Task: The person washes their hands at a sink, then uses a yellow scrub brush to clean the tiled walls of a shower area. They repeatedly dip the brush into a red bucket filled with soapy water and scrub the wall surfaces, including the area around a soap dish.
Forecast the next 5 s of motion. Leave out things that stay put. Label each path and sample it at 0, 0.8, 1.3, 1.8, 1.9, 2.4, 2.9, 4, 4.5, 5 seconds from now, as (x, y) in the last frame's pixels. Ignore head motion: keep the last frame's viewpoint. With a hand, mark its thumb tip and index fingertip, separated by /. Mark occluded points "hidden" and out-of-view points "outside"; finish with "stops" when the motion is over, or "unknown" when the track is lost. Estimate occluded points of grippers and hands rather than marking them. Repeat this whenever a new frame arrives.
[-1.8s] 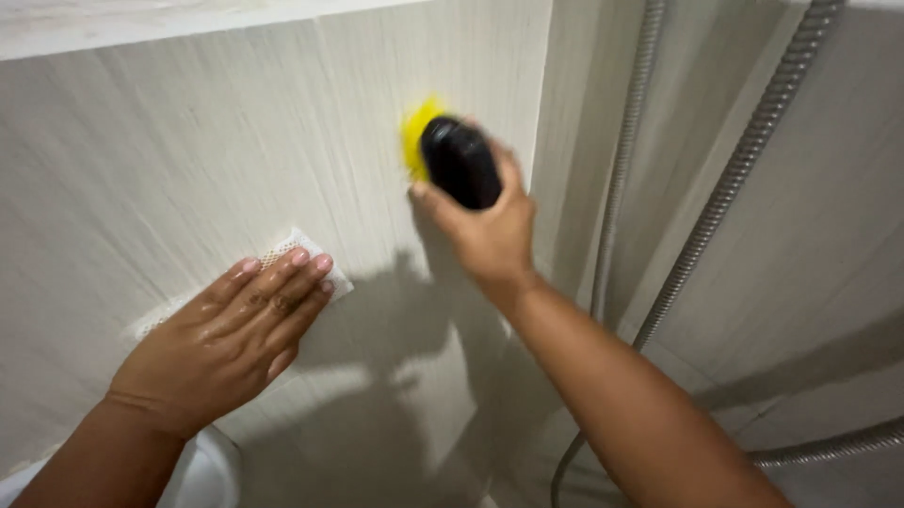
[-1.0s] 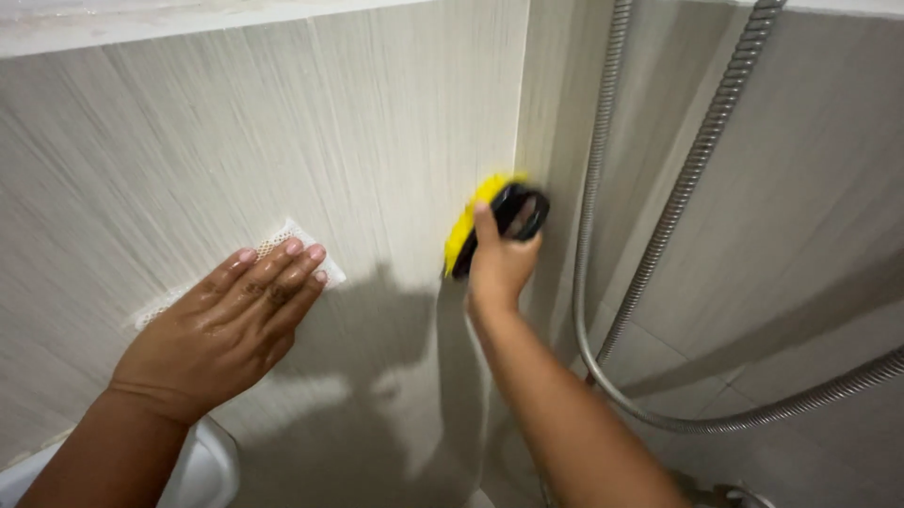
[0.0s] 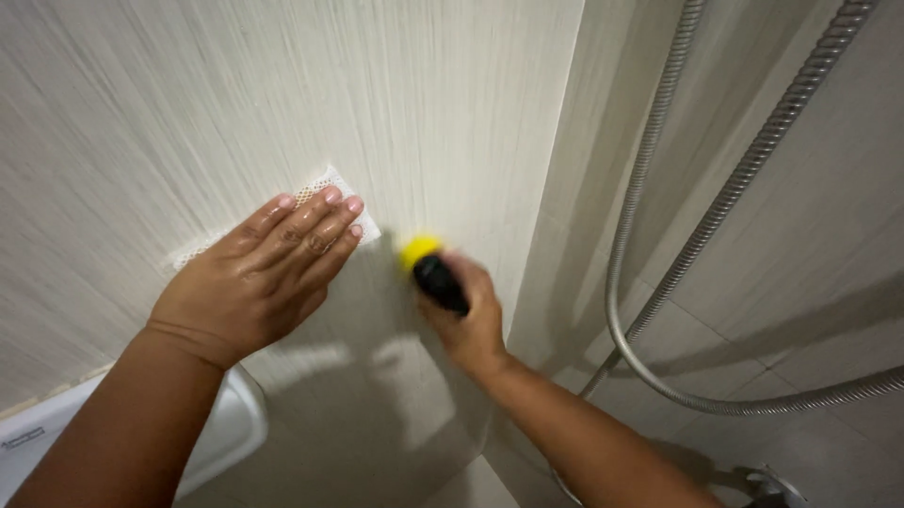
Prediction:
yellow scrub brush with black handle: (434, 274) (445, 90) (410, 267) (374, 115) (358, 160) (380, 317) (364, 167) (133, 280) outside outside
white and beige mesh scrubbing cloth: (304, 200) (313, 216) (287, 263) (266, 340) (261, 342) (236, 357) (226, 353) (160, 385) (181, 371) (21, 445)
left hand: (332, 280)/(359, 223) (346, 283)/(373, 240) (325, 291)/(336, 279) (301, 367)/(311, 343) (301, 369)/(306, 344) (309, 364)/(310, 346) (306, 359)/(307, 334) (296, 374)/(286, 341) (313, 359)/(306, 340) (132, 376)/(48, 353)
right hand: (428, 286)/(463, 247) (442, 122)/(468, 51) (423, 283)/(409, 240) (386, 151)/(381, 86) (376, 190)/(361, 133) (393, 332)/(368, 309) (356, 181)/(358, 151) (159, 291)/(94, 257) (27, 166)/outside (34, 232)/outside

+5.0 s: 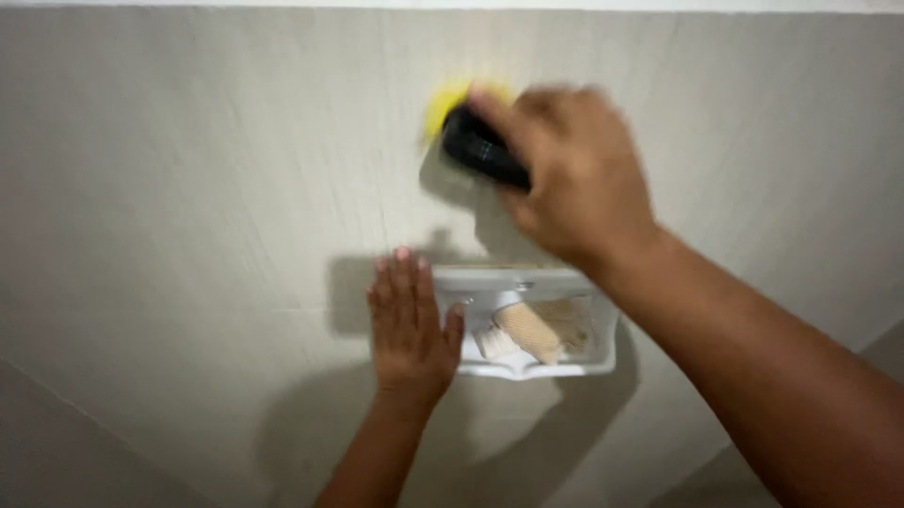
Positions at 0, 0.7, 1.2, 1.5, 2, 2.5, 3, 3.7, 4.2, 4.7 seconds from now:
yellow scrub brush with black handle: (476, 135) (439, 210) (449, 251) (507, 336) (488, 325) (498, 317) (502, 245) (487, 218) (509, 154) (391, 262)
white and beige mesh scrubbing cloth: (544, 327) (544, 327) (544, 327) (524, 331) (502, 336) (487, 338) (500, 324) (485, 312) (404, 301) (404, 301)
left hand: (454, 303)/(421, 263) (494, 381)/(502, 346) (432, 356)/(440, 343) (434, 355)/(444, 330) (445, 339)/(456, 327) (451, 331)/(456, 306) (393, 294)/(345, 247) (509, 366)/(515, 341) (468, 326)/(478, 293) (411, 316)/(352, 256)
right hand: (489, 172)/(475, 103) (458, 238)/(430, 186) (445, 306)/(432, 229) (511, 378)/(500, 325) (495, 350)/(502, 344) (505, 353)/(492, 300) (491, 288)/(498, 226) (462, 248)/(484, 182) (484, 202)/(509, 122) (404, 272)/(379, 240)

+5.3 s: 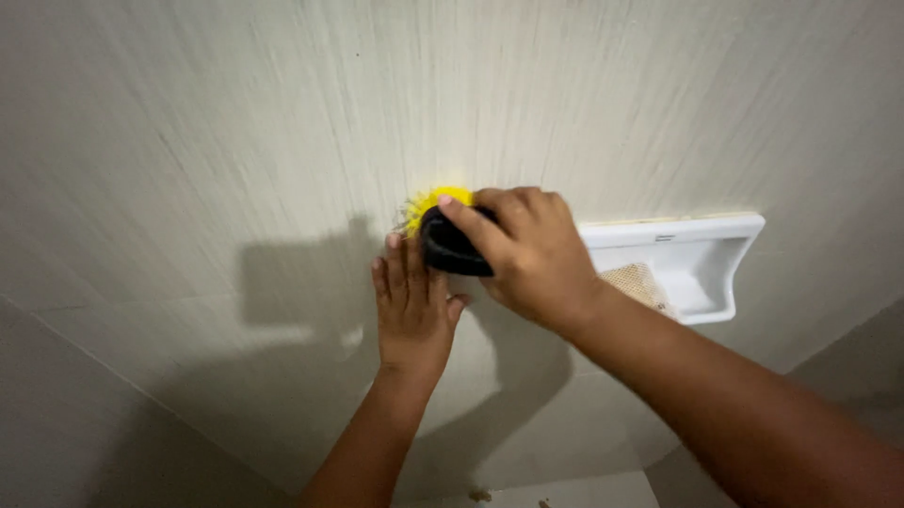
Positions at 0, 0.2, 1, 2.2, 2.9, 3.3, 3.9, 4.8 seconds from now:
yellow scrub brush with black handle: (452, 233) (520, 108) (462, 42) (494, 292) (422, 299) (440, 74) (386, 58) (261, 76)
left hand: (465, 302)/(429, 240) (442, 303)/(367, 245) (435, 314)/(359, 245) (438, 313)/(378, 249) (395, 313)/(308, 267) (398, 323)/(311, 275) stops
right hand: (468, 252)/(446, 201) (521, 154)/(535, 68) (444, 85)/outside (527, 300)/(484, 267) (452, 302)/(409, 274) (454, 131)/(443, 49) (412, 98)/(384, 11) (322, 111)/(263, 11)

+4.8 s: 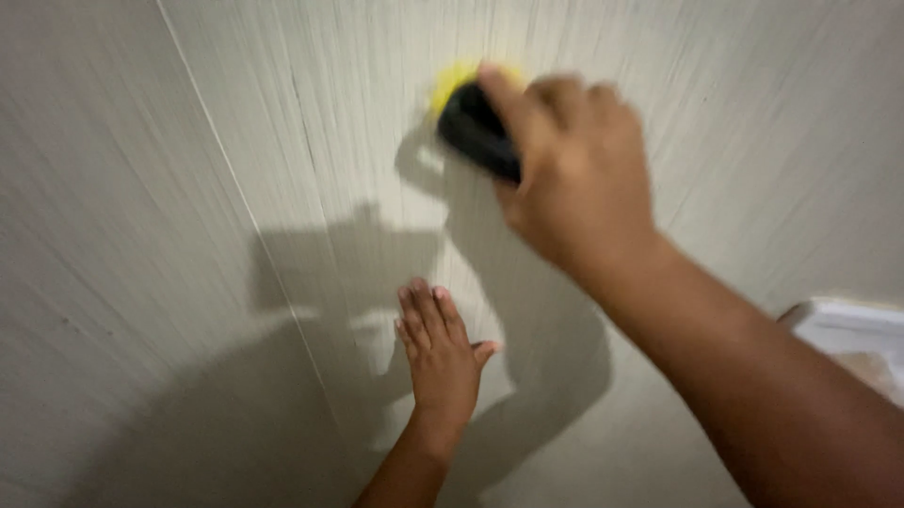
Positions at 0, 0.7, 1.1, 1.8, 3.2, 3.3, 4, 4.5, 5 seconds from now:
yellow scrub brush with black handle: (476, 120) (398, 70) (383, 267) (796, 300) (895, 377) (882, 378) (873, 377) (850, 383) (820, 353)
left hand: (500, 348)/(435, 289) (505, 356)/(450, 293) (484, 351)/(451, 307) (699, 403)/(700, 383) (821, 395)/(808, 380) (816, 393)/(793, 383) (824, 411)/(785, 376) (780, 398)/(762, 357) (614, 368)/(553, 326)
right hand: (514, 151)/(498, 70) (445, 106)/(413, 19) (408, 294)/(372, 236) (778, 355)/(772, 273) (873, 410)/(899, 353) (867, 410)/(884, 353) (890, 426)/(881, 391) (865, 430)/(858, 358) (786, 391)/(825, 313)

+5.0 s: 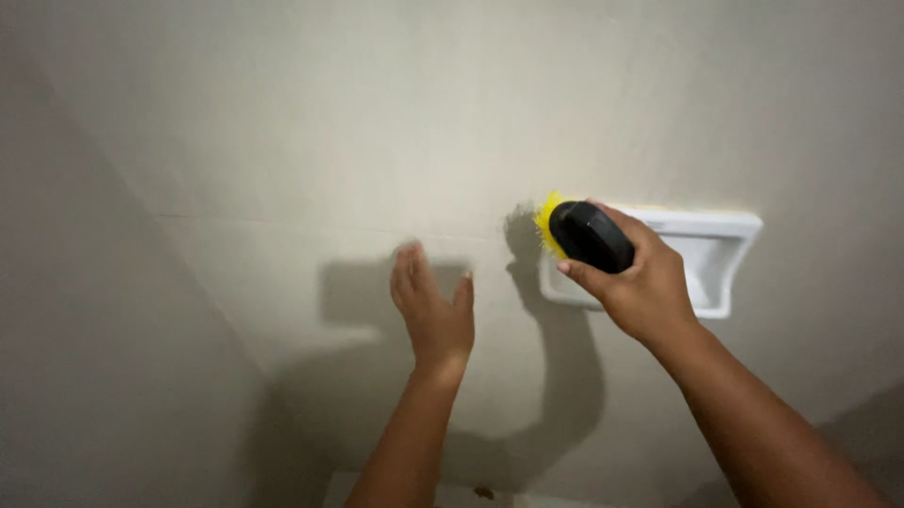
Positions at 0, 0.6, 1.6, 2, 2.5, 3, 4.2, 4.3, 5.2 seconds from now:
yellow scrub brush with black handle: (583, 236) (578, 98) (341, 211) (371, 74) (353, 200) (565, 289) outside outside outside
left hand: (467, 278)/(416, 246) (385, 292)/(306, 260) (390, 298)/(307, 262) (399, 301)/(321, 266) (403, 306)/(310, 272) (500, 333)/(457, 269) outside outside outside
right hand: (559, 265)/(590, 207) (562, 127)/(614, 74) (373, 217)/(340, 180) (390, 107)/(371, 36) (376, 217)/(346, 177) (538, 304)/(584, 260) outside outside outside

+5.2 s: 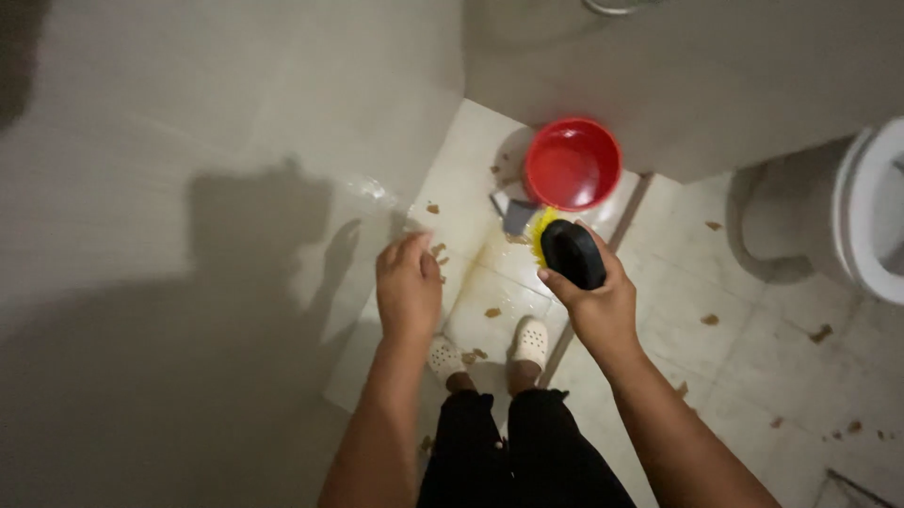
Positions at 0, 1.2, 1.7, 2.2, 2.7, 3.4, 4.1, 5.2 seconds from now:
yellow scrub brush with black handle: (568, 251) (415, 261) (408, 259) (399, 259) (404, 262) (430, 256) (507, 244) (816, 364)
white and beige mesh scrubbing cloth: (355, 252) (355, 252) (355, 252) (355, 252) (342, 259) (361, 245) (447, 236) (815, 396)
left hand: (427, 254)/(426, 233) (380, 274)/(374, 261) (386, 273)/(382, 268) (385, 268)/(383, 268) (393, 286)/(386, 266) (385, 242)/(380, 233) (446, 218)/(453, 222) (722, 265)/(703, 260)
right hand: (541, 272)/(573, 227) (402, 273)/(421, 246) (397, 269)/(411, 248) (390, 270)/(401, 250) (396, 273)/(406, 254) (415, 264)/(431, 254) (487, 256)/(513, 229) (766, 367)/(853, 356)

